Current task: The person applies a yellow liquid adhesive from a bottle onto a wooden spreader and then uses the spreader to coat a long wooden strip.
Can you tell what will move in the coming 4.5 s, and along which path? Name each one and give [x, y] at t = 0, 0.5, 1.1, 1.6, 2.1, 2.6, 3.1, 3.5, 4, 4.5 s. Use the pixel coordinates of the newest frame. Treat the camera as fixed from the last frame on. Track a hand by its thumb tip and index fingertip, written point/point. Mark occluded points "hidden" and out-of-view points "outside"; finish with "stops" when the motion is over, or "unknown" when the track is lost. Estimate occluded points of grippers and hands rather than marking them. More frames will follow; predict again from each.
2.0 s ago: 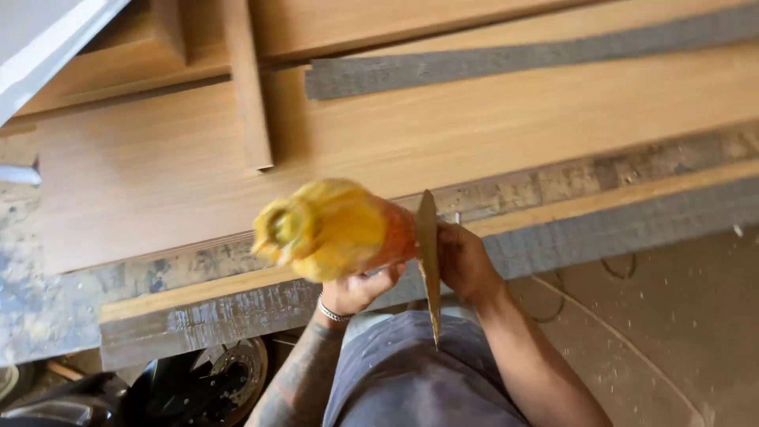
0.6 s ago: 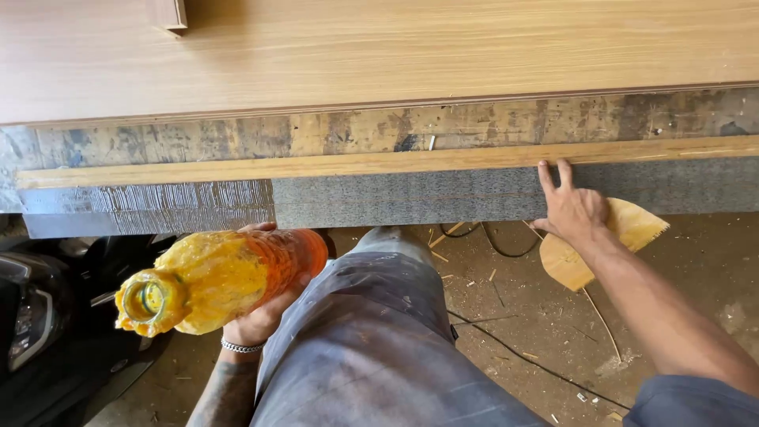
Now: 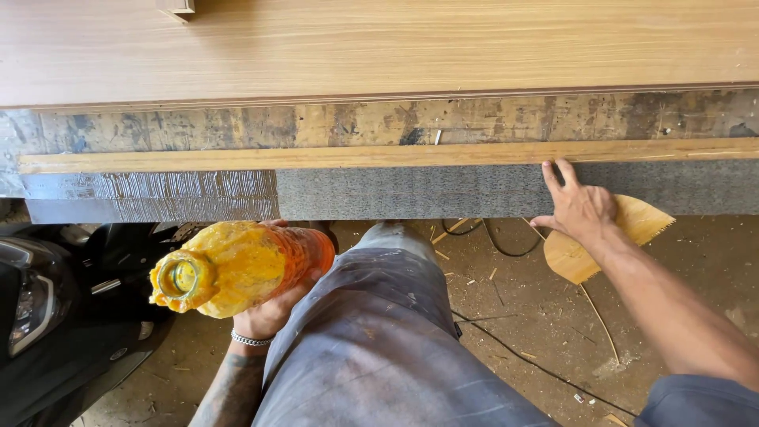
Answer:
plastic bottle of yellow glue: [251, 266] [258, 274] [233, 282] [18, 303] outside outside outside outside outside [31, 133]
wooden notched glue spreader: [605, 237] [531, 260] [510, 187] [311, 137] [150, 206] [157, 200] [178, 211] [170, 237] [163, 291] [217, 317]
left hand: [318, 281]/[278, 230] [323, 287]/[288, 254] [261, 306]/[228, 280] [56, 338]/outside outside outside outside outside outside [48, 171]/outside
right hand: [533, 227]/[545, 169] [467, 242]/[470, 196] [512, 119]/[492, 151] [331, 154]/[325, 117] [173, 236]/[174, 175] [182, 243]/[191, 183] [202, 253]/[223, 201] [187, 278]/[210, 205] [169, 329]/[193, 223] [222, 348]/[259, 228]

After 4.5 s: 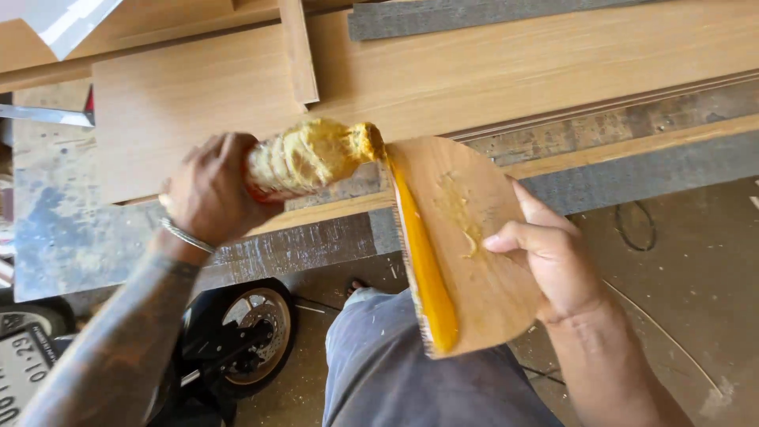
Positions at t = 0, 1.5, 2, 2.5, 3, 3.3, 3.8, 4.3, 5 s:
plastic bottle of yellow glue: [273, 170] [384, 102] stops
wooden notched glue spreader: [463, 243] [472, 203] [409, 236] [407, 228] [406, 228] [408, 234] [403, 226] [408, 255] [474, 238]
left hand: [287, 192]/[255, 149] [362, 140]/[328, 121] [345, 274]/[336, 244] [342, 263]/[342, 208] [341, 266]/[341, 209] [341, 263]/[344, 209] [341, 265]/[343, 210] [342, 266]/[341, 212] [379, 271]/[387, 220]
right hand: [495, 240]/[477, 177] [476, 226]/[463, 229] [430, 258]/[403, 230] [429, 251]/[400, 224] [428, 250]/[399, 223] [430, 258]/[403, 231] [425, 249]/[398, 222] [431, 278]/[405, 252] [499, 260]/[471, 232]

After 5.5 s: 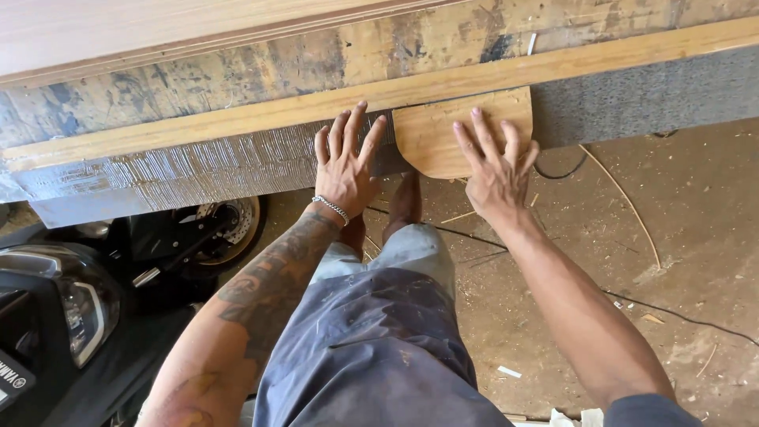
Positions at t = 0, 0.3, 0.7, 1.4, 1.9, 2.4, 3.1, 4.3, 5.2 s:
wooden notched glue spreader: [463, 133] [461, 133] [465, 141] [464, 172] [527, 189] [556, 124] [560, 131] [617, 183] [633, 105]
left hand: [371, 182]/[382, 116] [372, 182]/[384, 114] [371, 182]/[386, 111] [372, 183]/[382, 107] [384, 186]/[406, 126] [454, 173]/[474, 98] [444, 171]/[469, 97] [460, 175]/[485, 111] [534, 171]/[546, 93]
right hand: [489, 164]/[457, 125] [487, 164]/[456, 125] [493, 176]/[461, 137] [493, 207]/[461, 169] [562, 229]/[528, 184] [583, 156]/[555, 115] [589, 165]/[559, 124] [646, 232]/[627, 175] [655, 136]/[636, 96]

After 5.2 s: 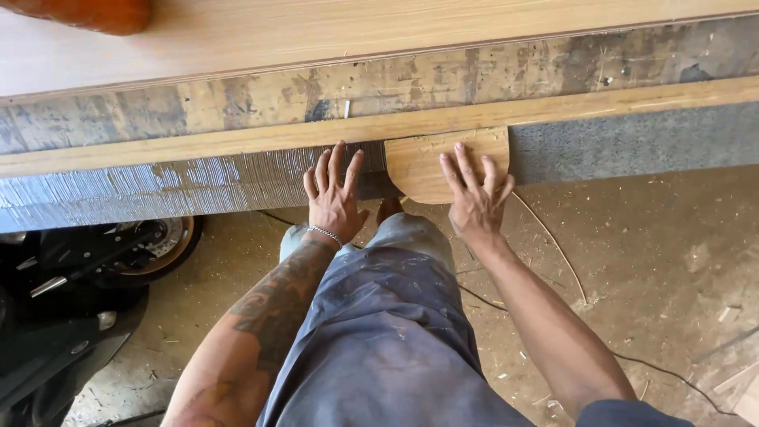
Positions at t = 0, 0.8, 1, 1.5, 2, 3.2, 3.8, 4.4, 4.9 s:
wooden notched glue spreader: [447, 165] [441, 167] [441, 174] [456, 233] [528, 164] [509, 158] [512, 215] [589, 243] [520, 202]
left hand: [365, 216]/[359, 151] [373, 206]/[369, 140] [373, 206]/[368, 137] [373, 207]/[371, 141] [409, 212]/[417, 153] [421, 201]/[433, 135] [424, 202]/[430, 134] [418, 211]/[436, 155] [412, 206]/[413, 145]
right hand: [471, 193]/[443, 158] [468, 200]/[437, 160] [467, 208]/[438, 167] [481, 265]/[455, 228] [552, 194]/[529, 159] [533, 193]/[508, 154] [539, 249]/[508, 210] [586, 269]/[569, 243] [536, 224]/[515, 196]

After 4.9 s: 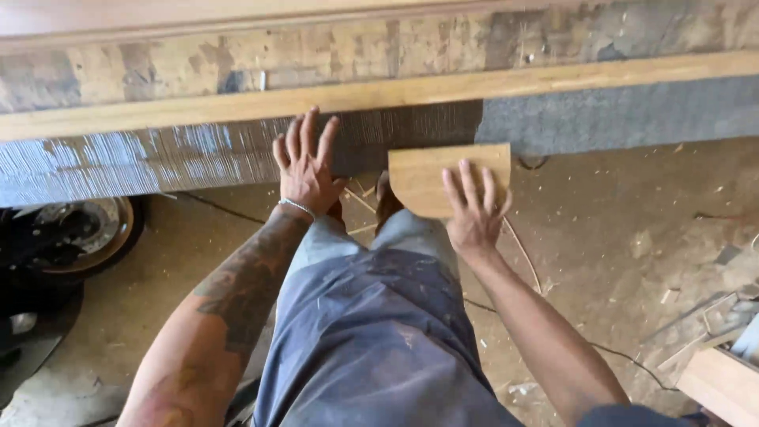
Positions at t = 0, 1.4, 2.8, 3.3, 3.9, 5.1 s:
plastic bottle of yellow glue: hidden hidden outside outside [266, 197] [220, 98]
wooden notched glue spreader: [449, 179] [501, 188] [524, 234] [484, 178] [671, 101] [683, 143]
left hand: [340, 184]/[334, 117] [346, 188]/[338, 124] outside outside [380, 271]/[479, 202] [374, 212]/[529, 40]
right hand: [466, 202]/[444, 173] [530, 223]/[505, 181] [516, 246]/[518, 242] [497, 221]/[476, 163] [675, 167]/[678, 95] [718, 197]/[701, 102]

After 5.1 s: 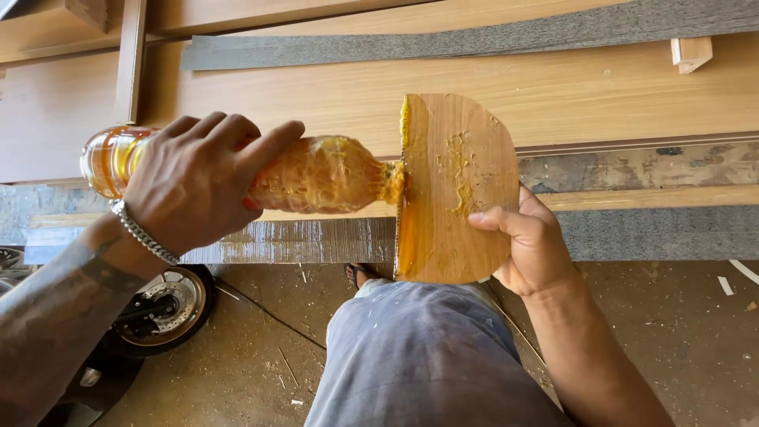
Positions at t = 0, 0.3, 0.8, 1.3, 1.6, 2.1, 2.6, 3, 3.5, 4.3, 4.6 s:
plastic bottle of yellow glue: [243, 170] [239, 141] [245, 125] [307, 153] [390, 176] [376, 146] [368, 61] [363, 79] [372, 114] hidden hidden
wooden notched glue spreader: [457, 190] [449, 201] [447, 223] [475, 220] [506, 209] [379, 254] [628, 307] [536, 259] [498, 241] [493, 234] [494, 246]
left hand: [269, 194]/[297, 123] [254, 174]/[278, 90] [265, 156]/[268, 72] [312, 182]/[300, 117] [374, 204]/[339, 149] [365, 169]/[331, 111] [383, 72]/[330, 33] [384, 99]/[322, 52] [411, 265]/[408, 225] [398, 262]/[410, 207] [398, 262]/[412, 209]
right hand: [477, 217]/[471, 173] [471, 231]/[466, 187] [473, 249]/[465, 197] [511, 245]/[495, 184] [547, 226]/[527, 145] [422, 272]/[412, 214] [625, 356]/[660, 298] [542, 288]/[547, 269] [513, 267]/[490, 233] [509, 261]/[483, 226] [515, 274]/[487, 238]

